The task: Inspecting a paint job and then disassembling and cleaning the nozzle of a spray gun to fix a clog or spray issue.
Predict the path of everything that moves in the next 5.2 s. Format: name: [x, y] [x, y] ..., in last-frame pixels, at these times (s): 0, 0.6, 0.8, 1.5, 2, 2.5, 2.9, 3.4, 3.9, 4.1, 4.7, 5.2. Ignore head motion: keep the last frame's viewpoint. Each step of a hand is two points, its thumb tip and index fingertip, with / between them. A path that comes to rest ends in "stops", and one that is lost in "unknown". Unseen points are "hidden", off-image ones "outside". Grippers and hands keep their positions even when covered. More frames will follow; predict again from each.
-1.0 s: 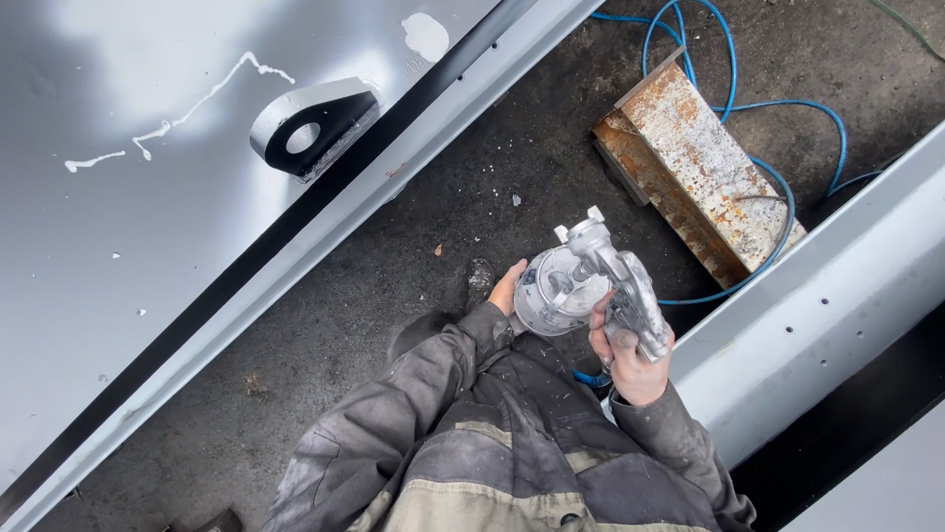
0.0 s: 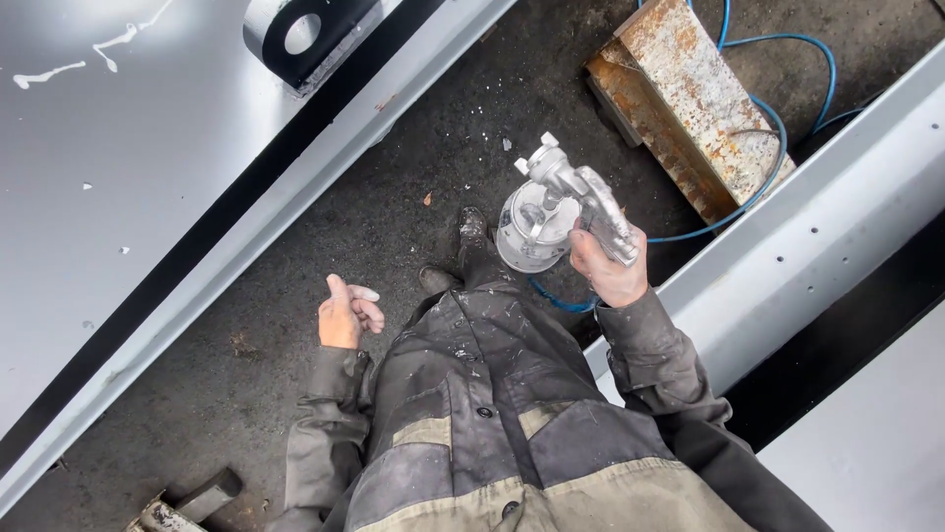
silver spray gun with paint cup: [561, 211] [570, 265] [580, 268] [621, 226] [581, 204] [619, 235] [614, 283] [663, 294] [691, 301] [698, 310] [711, 307] [726, 300]
left hand: [333, 287]/[362, 300] [557, 276]/[545, 255] [574, 282]/[561, 265] [570, 178]/[571, 181] [574, 187]/[570, 187] [516, 214]/[518, 215] [579, 222]/[577, 224] [587, 235]/[579, 241] [610, 230]/[598, 241] [636, 227]/[619, 227] [645, 224]/[624, 217] [655, 223]/[629, 219]
right hand: [567, 237]/[572, 206] [581, 318]/[592, 308] [591, 327]/[596, 312] [618, 237]/[617, 229] [576, 212]/[579, 211] [617, 241]/[619, 236] [642, 317]/[672, 290] [700, 338]/[732, 294] [713, 314]/[754, 315] [700, 335]/[718, 324] [738, 355]/[738, 335] [754, 343]/[771, 320]

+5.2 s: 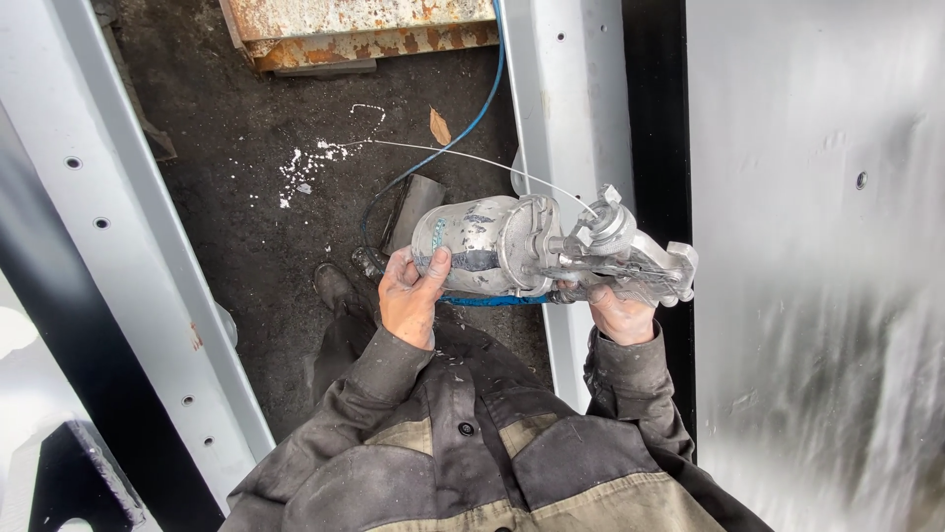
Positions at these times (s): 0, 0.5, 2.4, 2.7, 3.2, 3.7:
silver spray gun with paint cup: [549, 251] [561, 236] [480, 221] [402, 258] [346, 365] [320, 239]
left hand: [447, 249]/[431, 245] [457, 234]/[446, 238] [640, 238]/[624, 239] [536, 256]/[525, 262] [448, 346]/[423, 345] [430, 528]/outside
right hand: [594, 286]/[587, 247] [599, 266]/[620, 226] [430, 282]/[419, 257] [381, 296]/[369, 277] [370, 336]/[369, 324] [328, 228]/[335, 224]

